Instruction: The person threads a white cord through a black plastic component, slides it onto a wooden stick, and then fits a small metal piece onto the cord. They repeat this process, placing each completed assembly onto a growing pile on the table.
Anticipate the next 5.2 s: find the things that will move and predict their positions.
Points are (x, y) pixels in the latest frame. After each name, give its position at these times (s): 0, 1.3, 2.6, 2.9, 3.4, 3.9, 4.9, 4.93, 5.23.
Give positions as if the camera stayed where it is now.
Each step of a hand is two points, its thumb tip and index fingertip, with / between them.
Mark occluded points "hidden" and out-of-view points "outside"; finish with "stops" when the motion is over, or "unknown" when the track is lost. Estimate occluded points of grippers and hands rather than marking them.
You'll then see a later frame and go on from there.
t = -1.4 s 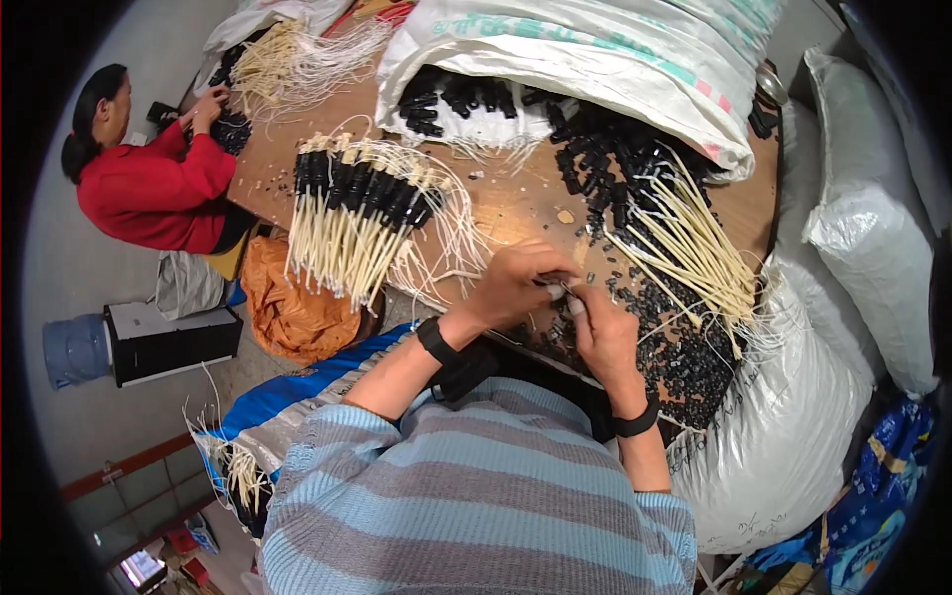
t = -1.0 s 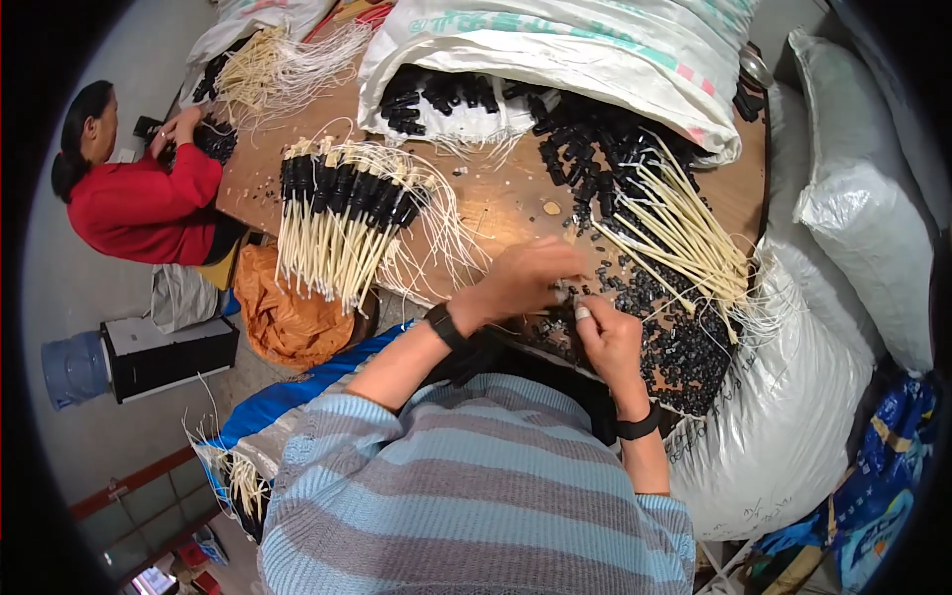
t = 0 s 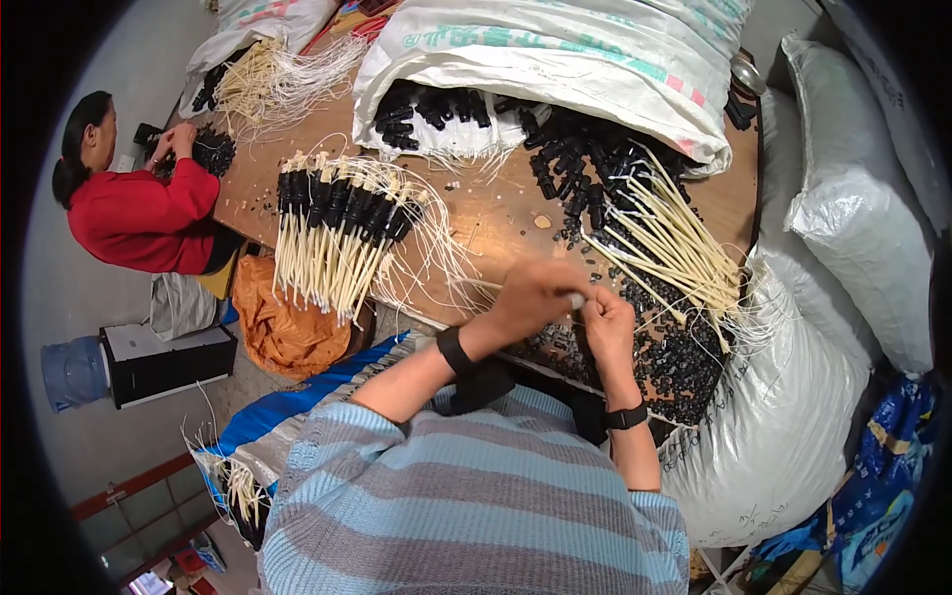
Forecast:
wooden stick with black plastic sleeve and white cord: (513, 295) (488, 288) (396, 271) stops
pale wooden stick with white cord: (632, 277) (632, 277) (628, 271) (601, 284) (591, 298) (558, 287) (524, 275) (503, 262) (504, 258)
black plastic sleeve: hidden hidden hidden (516, 190) (547, 254) (545, 278) (543, 275) (521, 256) (513, 248)
left hand: (566, 299)/(586, 290) (537, 299)/(554, 282) (540, 191)/(548, 174) (504, 202)/(517, 177) (532, 249)/(555, 239) (537, 267)/(548, 263) (533, 283)/(543, 268) (514, 269)/(520, 254) (518, 261)/(523, 260)
right hand: (580, 298)/(574, 296) (578, 317)/(566, 287) (672, 287)/(675, 281) (655, 291)/(661, 285) (593, 300)/(590, 284) (583, 308)/(582, 292) (644, 316)/(629, 303) (675, 307)/(651, 308) (662, 297)/(657, 296)

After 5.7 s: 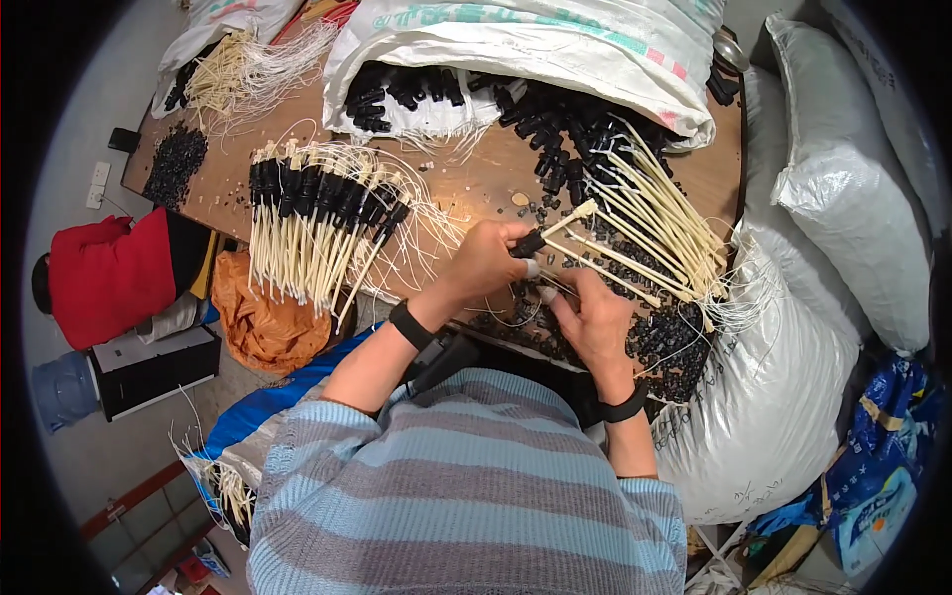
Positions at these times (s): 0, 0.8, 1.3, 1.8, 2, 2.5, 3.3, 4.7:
pale wooden stick with white cord: (513, 250) (477, 263) (479, 266) (505, 281) (505, 276) (485, 260) (467, 283) (372, 260)
black plastic sleeve: (528, 244) (530, 271) (513, 267) (556, 289) (553, 283) (538, 264) hidden (399, 219)
pale wooden stick with white cord: (601, 271) (601, 271) (601, 271) (601, 271) (601, 271) (601, 271) (601, 271) (556, 250)
left hand: (536, 260)/(543, 254) (512, 269)/(540, 252) (515, 275)/(533, 267) (511, 209)/(521, 199) (531, 247)/(538, 237) (544, 269)/(552, 252) (523, 287)/(539, 275) (487, 211)/(504, 186)
right hand: (548, 292)/(556, 271) (554, 282)/(552, 271) (547, 283)/(543, 266) (575, 285)/(573, 282) (573, 272)/(567, 278) (558, 270)/(558, 267) (545, 285)/(554, 283) (600, 287)/(600, 271)

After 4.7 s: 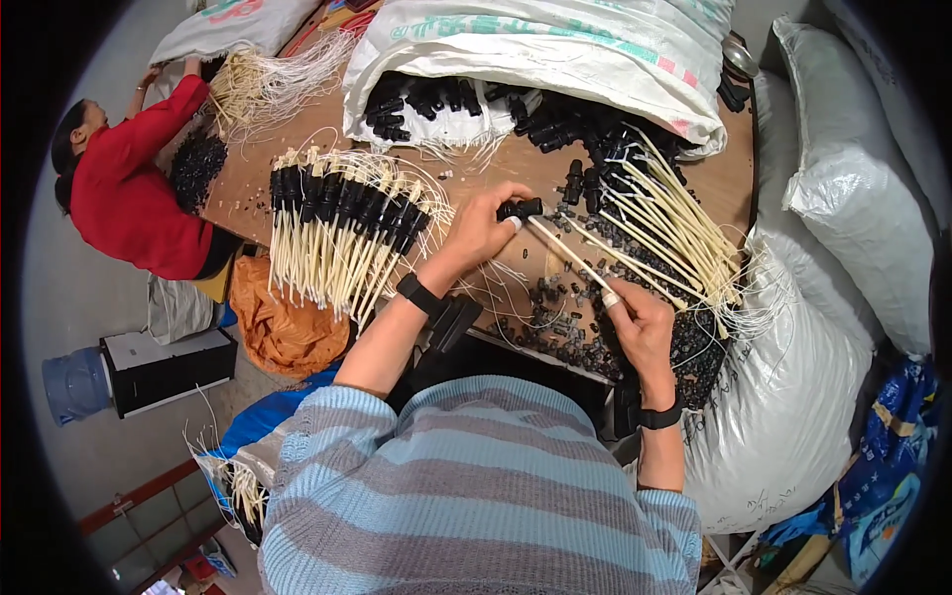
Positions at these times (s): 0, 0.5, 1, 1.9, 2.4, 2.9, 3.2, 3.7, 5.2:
pale wooden stick with white cord: (573, 257) (570, 258) (568, 267) (508, 264) (488, 269) (496, 273) (515, 282) (516, 275) (493, 271)
black plastic sleeve: (521, 210) (531, 218) (520, 231) (532, 257) (540, 274) (530, 275) (558, 289) (560, 282) (550, 274)
left hand: (506, 220)/(522, 195) (519, 224)/(530, 210) (510, 237)/(523, 221) (523, 270)/(538, 253) (526, 278)/(551, 263) (534, 281)/(544, 276) (536, 230)/(549, 206) (535, 243)/(546, 237) (544, 282)/(560, 264)
right hand: (616, 294)/(616, 278) (604, 299)/(605, 282) (608, 301)/(606, 288) (568, 291)/(570, 279) (562, 288)/(560, 273) (558, 289)/(555, 273) (578, 285)/(574, 284) (581, 275)/(576, 277) (589, 301)/(575, 272)

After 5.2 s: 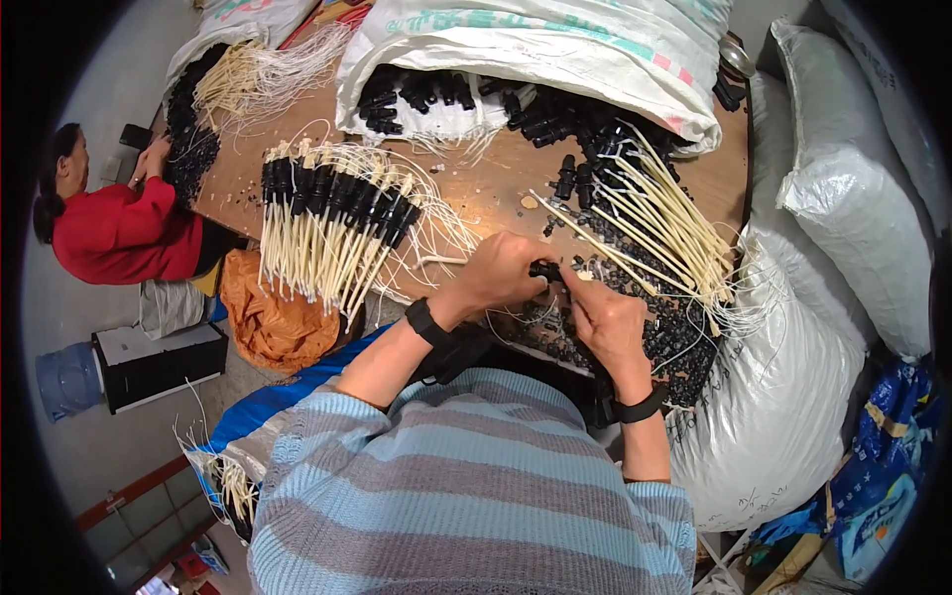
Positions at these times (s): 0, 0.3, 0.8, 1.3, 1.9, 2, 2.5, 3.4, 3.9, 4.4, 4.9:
pale wooden stick with white cord: (485, 265) (478, 264) (452, 263) (382, 260) stops
black plastic sleeve: (543, 269) (545, 265) (531, 263) (411, 220) stops
pale wooden stick with white cord: (598, 245) (598, 245) (598, 245) (598, 245) (594, 235) (576, 239) (499, 263) (484, 251) (474, 255) (483, 260) (513, 262)
black plastic sleeve: hidden hidden hidden hidden (513, 195) (509, 203) (550, 278) (527, 246) (540, 267) (531, 264) (558, 276)
left hand: (536, 278)/(553, 259) (535, 274)/(550, 258) (509, 269)/(506, 266) (498, 214)/(510, 182) (509, 204)/(522, 183) (504, 210)/(523, 187) (534, 275)/(554, 256) (511, 255)/(533, 236) (517, 264)/(551, 244) (530, 263)/(544, 252) (533, 205)/(547, 177)
right hand: (581, 297)/(567, 267) (580, 293)/(564, 268) (546, 271)/(548, 253) (587, 274)/(591, 263) (623, 281)/(625, 270) (617, 285)/(618, 275) (585, 272)/(587, 266) (567, 279)/(565, 269) (559, 279)/(558, 269) (555, 280)/(559, 269) (577, 278)/(573, 271)

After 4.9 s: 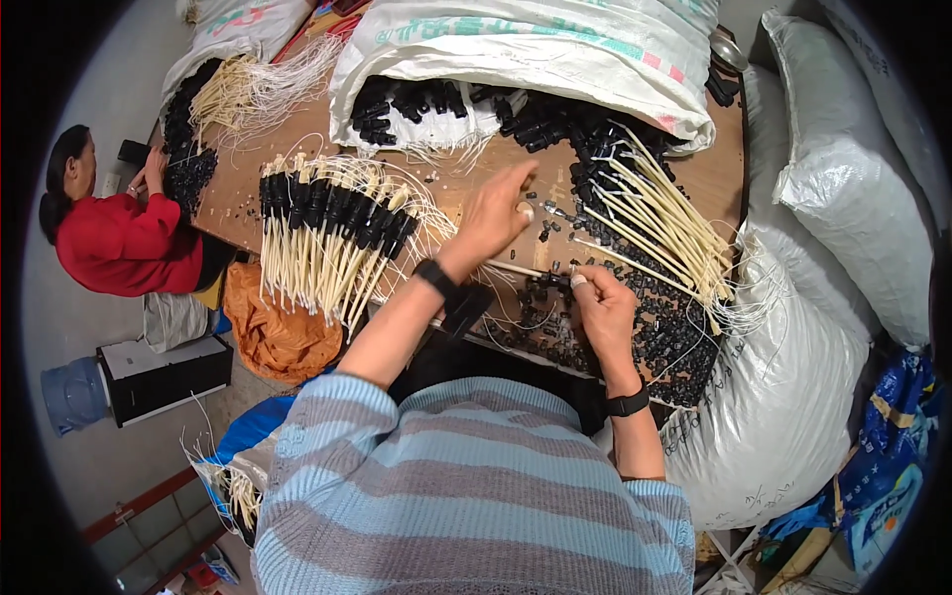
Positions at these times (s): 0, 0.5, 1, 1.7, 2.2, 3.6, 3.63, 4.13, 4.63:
pale wooden stick with white cord: (509, 268) (514, 259) (498, 251) (471, 266) (464, 269) (380, 273) stops
black plastic sleeve: (555, 280) (552, 276) (549, 272) (543, 276) (537, 278) (407, 233) stops
pale wooden stick with white cord: (635, 268) (635, 268) (635, 268) (635, 268) (635, 268) (610, 230) (605, 228) (528, 260) (461, 257)
black plastic sleeve: hidden hidden hidden hidden hidden (522, 186) (518, 189) (526, 255) (498, 238)
left hand: (526, 211)/(539, 182) (575, 280)/(600, 281) (548, 273)/(558, 263) (526, 280)/(547, 261) (520, 284)/(532, 272) (516, 191)/(530, 171) (509, 196)/(526, 174) (506, 248)/(534, 246) (512, 253)/(522, 242)
right hand: (573, 281)/(569, 275) (579, 273)/(571, 266) (565, 278)/(566, 268) (570, 300)/(558, 276) (556, 293)/(552, 273) (636, 274)/(638, 264) (630, 274)/(631, 262) (583, 299)/(574, 281) (644, 289)/(653, 305)

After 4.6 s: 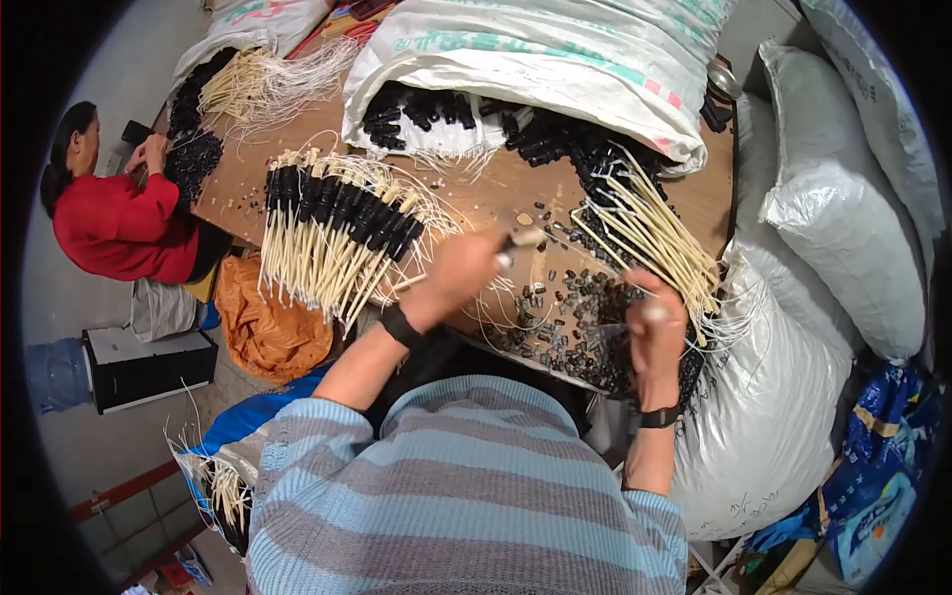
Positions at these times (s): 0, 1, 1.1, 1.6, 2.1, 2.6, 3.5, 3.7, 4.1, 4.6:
pale wooden stick with white cord: (464, 262) (488, 269) (487, 269) (480, 281) (490, 273) (490, 274) (512, 259) (510, 261) (501, 269) (495, 271)
black plastic sleeve: (501, 245) (532, 270) (531, 270) (535, 295) (532, 283) (527, 280) (562, 276) (556, 271) (549, 275) (552, 279)
left hand: (514, 261)/(524, 251) (513, 273)/(536, 259) (513, 274)/(537, 259) (524, 295)/(557, 270) (527, 294)/(546, 264) (532, 287)/(542, 275) (553, 249)/(559, 239) (565, 272)/(574, 258) (555, 276)/(562, 262) (542, 292)/(560, 271)
right hand: (639, 299)/(646, 314) (569, 289)/(568, 279) (568, 289)/(567, 279) (554, 295)/(550, 280) (559, 299)/(555, 279) (558, 293)/(556, 278) (583, 280)/(581, 277) (573, 277)/(567, 273) (566, 284)/(565, 277) (586, 302)/(578, 282)

